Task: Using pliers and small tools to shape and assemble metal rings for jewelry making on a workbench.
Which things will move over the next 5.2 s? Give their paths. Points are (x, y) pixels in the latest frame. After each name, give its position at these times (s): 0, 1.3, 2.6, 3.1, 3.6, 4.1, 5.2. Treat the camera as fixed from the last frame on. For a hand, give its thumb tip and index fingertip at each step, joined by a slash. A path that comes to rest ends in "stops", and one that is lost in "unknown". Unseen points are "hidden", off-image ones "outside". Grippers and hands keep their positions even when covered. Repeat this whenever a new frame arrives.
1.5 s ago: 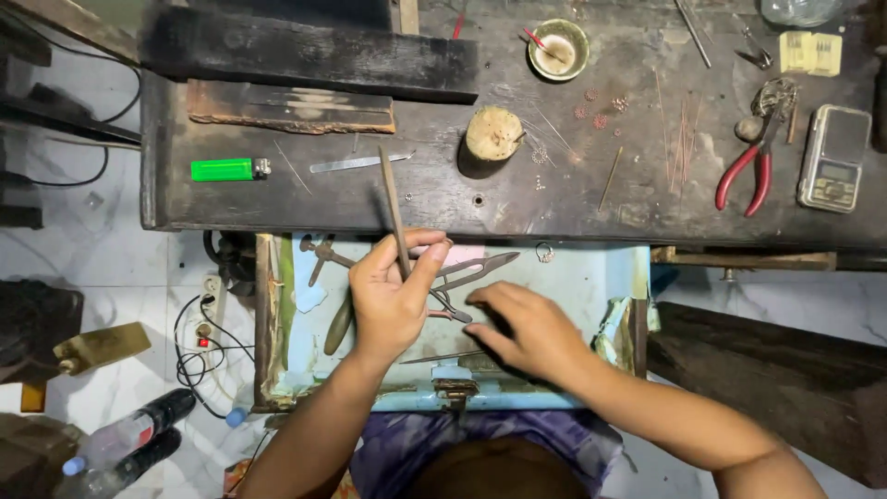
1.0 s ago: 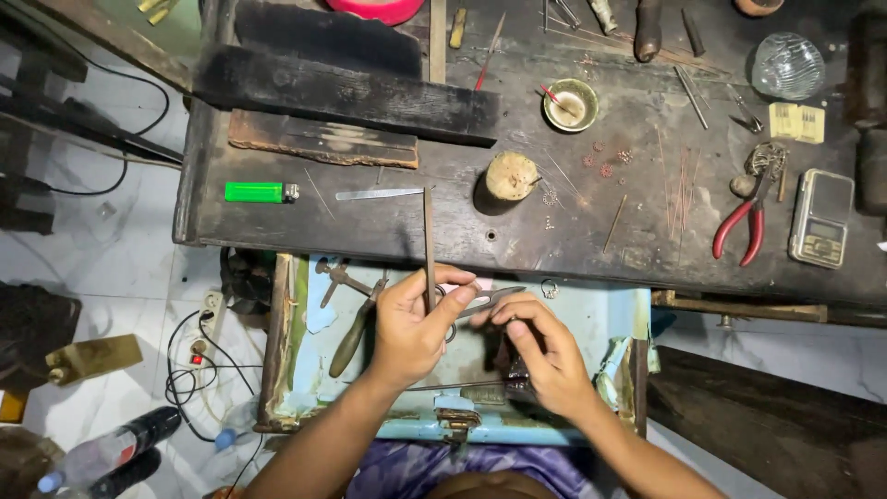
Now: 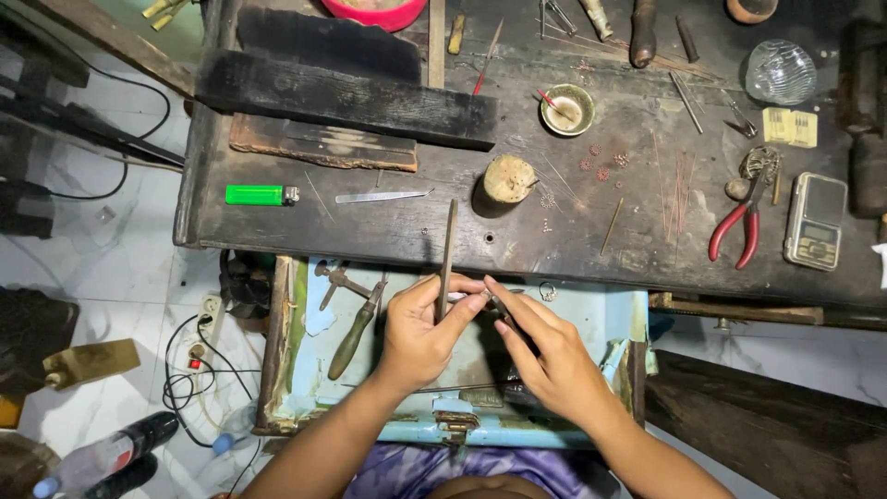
flat metal file: (446, 266) (483, 232) (518, 197) (498, 204) (503, 224) (506, 234) (514, 200)
small dark pliers: (510, 324) (560, 213) (562, 219) (566, 210) (563, 208) (556, 220) (565, 281)
small metal ring: (486, 291) (539, 181) (530, 190) (532, 189) (530, 190) (526, 193) (547, 259)
left hand: (478, 298)/(482, 289) (465, 265)/(473, 236) (508, 217)/(520, 185) (483, 233)/(496, 199) (491, 255)/(506, 224) (496, 264)/(508, 226) (543, 268)/(549, 252)
right hand: (500, 329)/(488, 281) (553, 208)/(536, 206) (544, 211)/(532, 196) (549, 206)/(534, 194) (548, 205)/(529, 196) (542, 214)/(531, 198) (559, 270)/(525, 285)

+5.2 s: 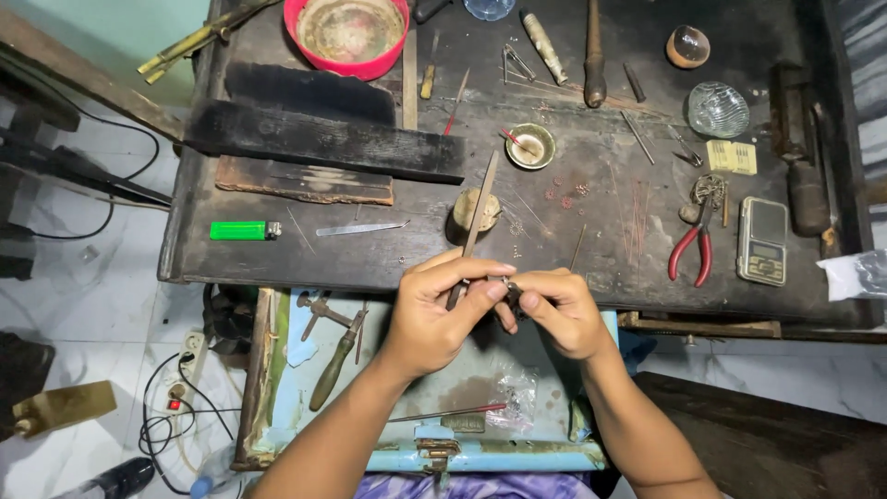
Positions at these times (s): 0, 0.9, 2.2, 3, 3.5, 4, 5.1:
flat metal file: (474, 229) (456, 231) (459, 271) (452, 264) (467, 244) (476, 222) (474, 224)
small dark pliers: (525, 301) (515, 295) (502, 254) stops
small metal ring: (507, 281) (489, 269) (482, 230) stops
left hand: (503, 290)/(508, 275) (487, 276)/(491, 259) (449, 298)/(458, 268) (441, 295)/(449, 261) (460, 268)/(468, 241) (470, 230)/(488, 212) (463, 244)/(476, 222)
right hand: (520, 291)/(491, 306) (500, 289)/(483, 278) (490, 245)/(483, 238) stops

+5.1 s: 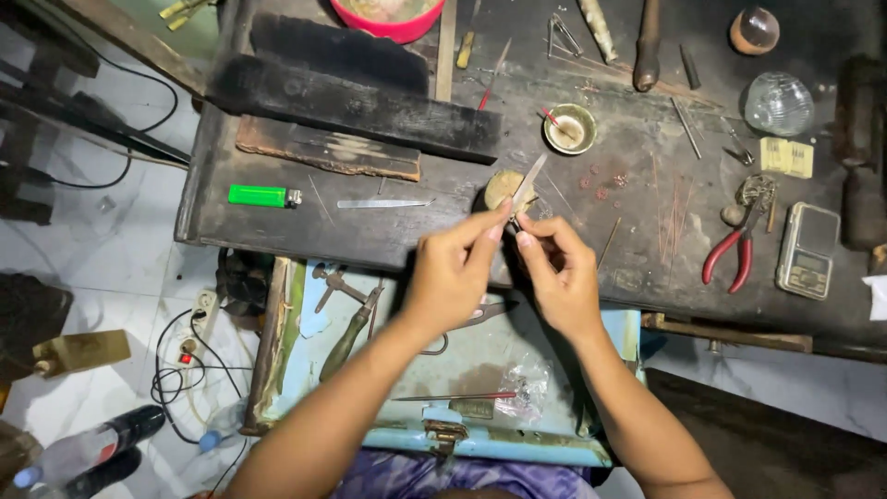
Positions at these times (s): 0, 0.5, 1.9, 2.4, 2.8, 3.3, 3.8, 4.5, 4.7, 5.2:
flat metal file: (509, 209) (493, 192) (485, 226) (494, 257) (501, 230) (497, 263) (505, 219) (511, 256) (514, 217) (503, 237)
left hand: (494, 229)/(512, 207) (487, 225)/(492, 171) (471, 243)/(472, 201) (486, 276)/(495, 243) (492, 250)/(502, 220) (486, 292)/(496, 260) (492, 237)/(508, 211) (502, 282)/(509, 247) (505, 230)/(522, 203) (492, 259)/(509, 230)

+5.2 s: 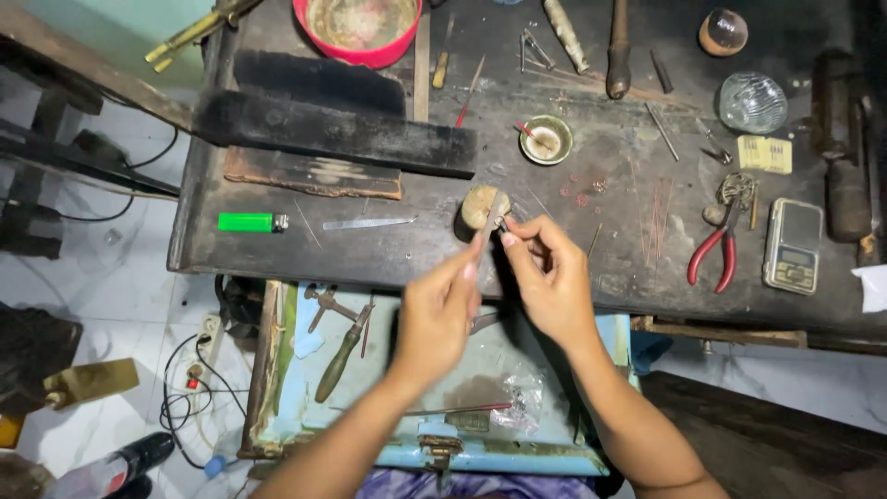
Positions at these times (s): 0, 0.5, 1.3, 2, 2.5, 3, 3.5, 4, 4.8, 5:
flat metal file: (480, 249) (480, 227) (480, 249) (488, 219) (493, 254) (492, 225) (485, 256) (491, 224) (472, 193) (454, 222)
small dark pliers: (514, 245) (516, 247) (516, 245) (515, 248) (513, 247) (513, 250) (516, 247) (514, 253) (520, 253) (516, 289)
small metal ring: (499, 220) (501, 223) (500, 221) (499, 223) (501, 222) (500, 227) (501, 223) (499, 230) (508, 223) (505, 262)
left hand: (469, 271)/(485, 242) (474, 235)/(495, 222) (470, 277)/(485, 245) (483, 221)/(502, 203) (488, 280)/(489, 245) (486, 240)/(491, 209) (477, 279)/(488, 247) (482, 233)/(492, 206) (465, 207)/(477, 164) (493, 273)/(491, 247)
right hand: (509, 233)/(507, 235) (509, 236)/(510, 237) (511, 235)/(511, 234) (510, 234)/(510, 232) (509, 238)/(509, 234) (507, 241)/(511, 240) (507, 238)/(508, 236) (508, 241)/(508, 238) (521, 242)/(513, 236) (524, 279)/(508, 261)

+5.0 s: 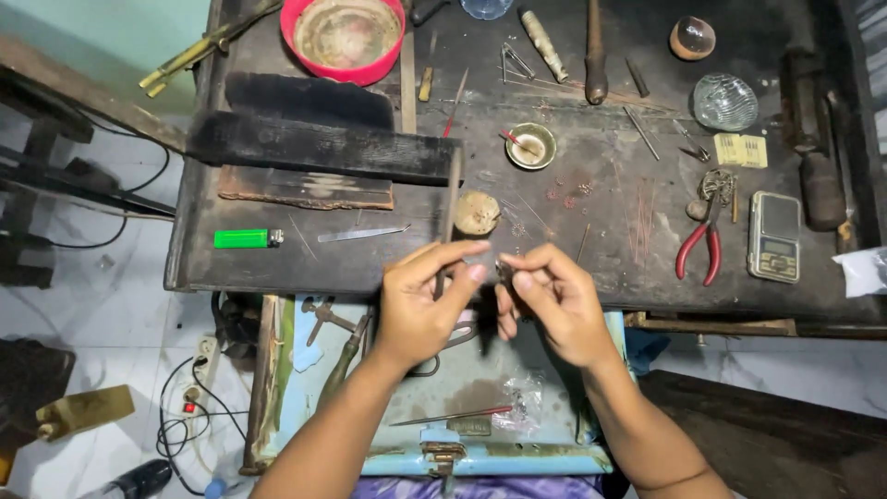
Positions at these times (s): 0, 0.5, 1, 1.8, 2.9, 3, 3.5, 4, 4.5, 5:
flat metal file: (448, 226) (468, 234) (470, 241) (467, 243) (485, 254) (487, 274) (486, 233) (480, 242) (464, 245) (477, 231)
small dark pliers: (511, 288) (515, 310) (517, 307) (515, 260) (503, 256) stops
small metal ring: (499, 263) (503, 288) (509, 290) (504, 238) (492, 230) stops
left hand: (489, 273)/(485, 248) (496, 281)/(502, 273) (511, 301)/(510, 285) (455, 270)/(456, 228) (480, 280)/(480, 250) (482, 299)/(483, 270) (476, 250)/(485, 220) (472, 259)/(484, 232) (459, 260)/(475, 234) (469, 240)/(491, 219)
right hand: (518, 279)/(502, 262) (532, 300)/(510, 290) (516, 305)/(506, 298) (521, 251)/(509, 240) (503, 247)/(496, 244) (503, 246)/(496, 242) (504, 244)/(497, 245) (503, 247)/(497, 242) stops

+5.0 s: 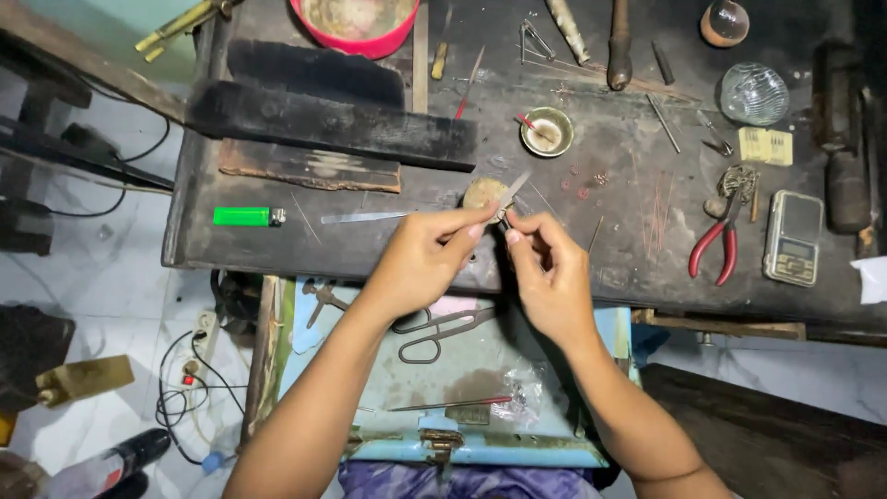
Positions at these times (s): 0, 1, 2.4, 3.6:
flat metal file: (485, 219) (485, 234) (460, 227) (471, 233)
small dark pliers: (514, 241) (513, 237) (504, 298) (514, 307)
small metal ring: (502, 215) (501, 213) (492, 275) (498, 288)
left hand: (476, 229)/(500, 207) (481, 259)/(492, 225) (484, 276)/(488, 247) (495, 298)/(499, 281)
right hand: (513, 231)/(507, 226) (512, 232)/(506, 227) (517, 291)/(495, 276) (520, 315)/(509, 294)

